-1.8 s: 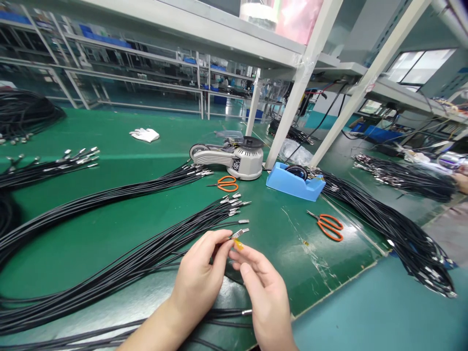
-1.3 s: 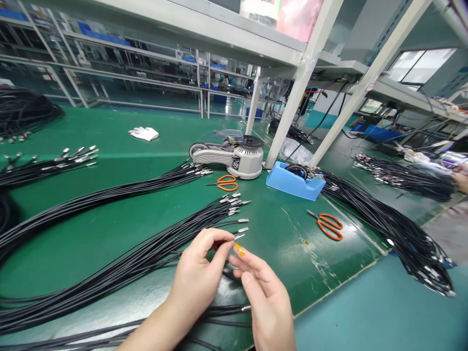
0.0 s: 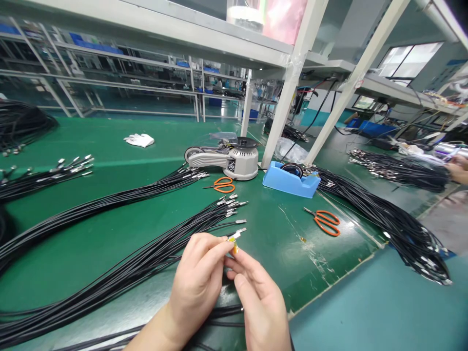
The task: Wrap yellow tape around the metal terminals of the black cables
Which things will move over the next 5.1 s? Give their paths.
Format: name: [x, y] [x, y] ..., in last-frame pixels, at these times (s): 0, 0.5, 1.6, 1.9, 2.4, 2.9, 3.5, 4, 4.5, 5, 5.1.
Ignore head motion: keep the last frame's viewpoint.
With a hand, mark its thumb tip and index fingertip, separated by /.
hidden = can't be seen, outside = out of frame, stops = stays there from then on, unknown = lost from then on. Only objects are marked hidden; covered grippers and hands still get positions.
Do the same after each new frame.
black cable with metal terminal: [235, 236] [236, 234] [237, 237] [237, 236] [235, 237] [236, 238] [236, 240] [233, 253] [244, 255] [252, 267] [253, 272]
piece of yellow tape: [234, 246] [234, 247] [234, 241] [235, 241] [233, 242] [233, 242] [233, 243] [231, 255] [241, 258] [245, 264] [246, 266]
left hand: [219, 252]/[236, 246] [219, 253]/[235, 242] [224, 250]/[233, 240] [226, 249]/[231, 243] [229, 243]/[227, 253] [233, 242]/[228, 258] [231, 246]/[227, 263] [234, 256]/[222, 276] [242, 257]/[235, 276] [254, 269]/[251, 288] [256, 274]/[252, 295]
right hand: [236, 272]/[233, 250] [237, 270]/[233, 249] [238, 243]/[236, 252] [237, 247]/[236, 255] [237, 247]/[234, 254] [236, 246]/[233, 251] [236, 248]/[234, 254] [236, 256]/[237, 255] [252, 256]/[251, 261] [255, 269]/[257, 276] [257, 275]/[257, 281]

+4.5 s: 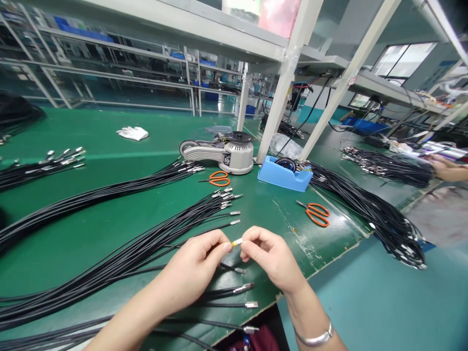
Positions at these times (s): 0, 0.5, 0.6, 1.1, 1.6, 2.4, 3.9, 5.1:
black cable with metal terminal: [236, 243] [243, 253] [244, 258] [233, 262] [243, 261] [246, 265] [240, 232] [240, 242]
piece of yellow tape: [233, 245] [237, 252] [238, 253] [242, 259] [245, 260] hidden [240, 232] [241, 242]
left hand: [234, 244]/[227, 262] [245, 255]/[242, 272] [247, 260]/[243, 278] [219, 269]/[225, 273] [241, 262]/[237, 274] [244, 267]/[243, 282] [238, 236]/[243, 242] [237, 244]/[238, 251]
right hand: [243, 243]/[242, 248] [246, 255]/[248, 261] [248, 260]/[248, 266] [249, 256]/[252, 264] [252, 259]/[253, 267] [250, 266]/[252, 272] [243, 228]/[243, 233] [244, 238]/[246, 243]

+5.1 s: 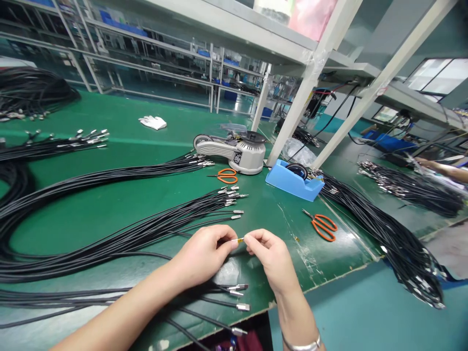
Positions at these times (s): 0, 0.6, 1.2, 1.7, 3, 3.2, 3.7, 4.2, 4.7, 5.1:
black cable with metal terminal: [240, 240] [240, 244] [233, 266] stops
black cable with metal terminal: [237, 212] [237, 212] [237, 212] [236, 212] [232, 211] [231, 211] [236, 217] [240, 223] [238, 217] [239, 217]
piece of yellow tape: hidden hidden hidden hidden hidden [272, 164] [242, 228] [251, 216] [252, 226] [238, 225]
left hand: [237, 241]/[237, 249] [237, 246]/[237, 255] [229, 231]/[232, 235] [229, 215]/[234, 214] unknown
right hand: [245, 237]/[246, 242] [246, 242]/[245, 246] [245, 268]/[246, 276] [239, 208]/[241, 217] [272, 129]/[269, 133] [274, 161]/[270, 163] [245, 238]/[242, 226] [250, 222]/[253, 218] [254, 236]/[253, 225] [238, 249]/[239, 228]

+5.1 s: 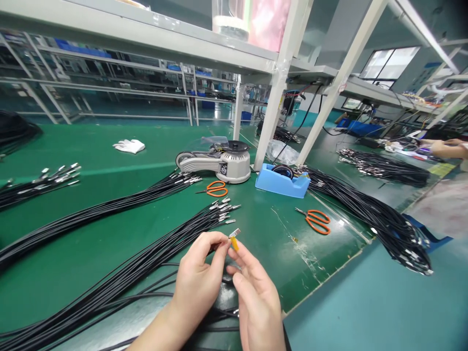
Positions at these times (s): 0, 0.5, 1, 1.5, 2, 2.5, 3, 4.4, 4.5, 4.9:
left hand: [226, 245]/[227, 244] [225, 247]/[231, 248] [224, 246]/[232, 242] [226, 243]/[232, 238] [224, 245]/[233, 235] [228, 242]/[230, 246] [234, 242]/[232, 249] [233, 243]/[233, 241] [235, 245]/[235, 245] [230, 246]/[232, 243]
right hand: [238, 270]/[236, 246] [237, 270]/[235, 246] [237, 269]/[234, 245] [235, 267]/[234, 244] [242, 240]/[235, 246] [236, 244]/[234, 250] [238, 247]/[235, 252] [243, 256]/[241, 262] [242, 254]/[241, 260] [241, 251]/[238, 254]

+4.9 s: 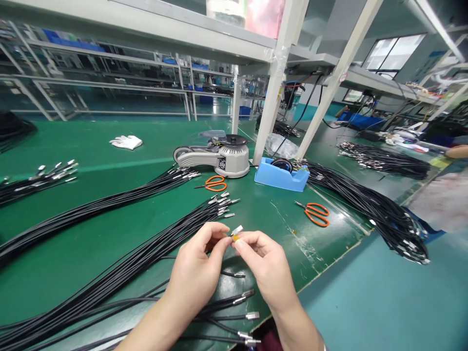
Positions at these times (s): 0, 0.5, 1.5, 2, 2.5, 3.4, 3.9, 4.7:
left hand: [228, 238]/[230, 236] [224, 242]/[233, 247] [224, 242]/[238, 234] [229, 238]/[230, 242] [229, 235]/[230, 245] [234, 236]/[230, 252] stops

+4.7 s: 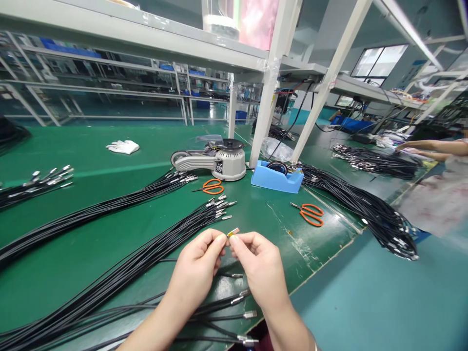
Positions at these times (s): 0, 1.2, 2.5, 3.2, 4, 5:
black cable with metal terminal: [233, 232] [228, 262] [245, 251] [248, 257] [235, 268] [247, 263]
piece of yellow tape: [230, 234] [227, 263] [243, 253] [246, 257] [245, 265] [248, 262]
left hand: [229, 236]/[226, 251] [226, 261]/[220, 279] [245, 254]/[244, 263] [246, 261]/[248, 267] [218, 277]/[222, 268] [244, 266]/[244, 269]
right hand: [233, 238]/[230, 244] [233, 263]/[225, 261] [250, 250]/[249, 252] [250, 255]/[252, 262] [251, 264]/[251, 270] [252, 259]/[254, 267]

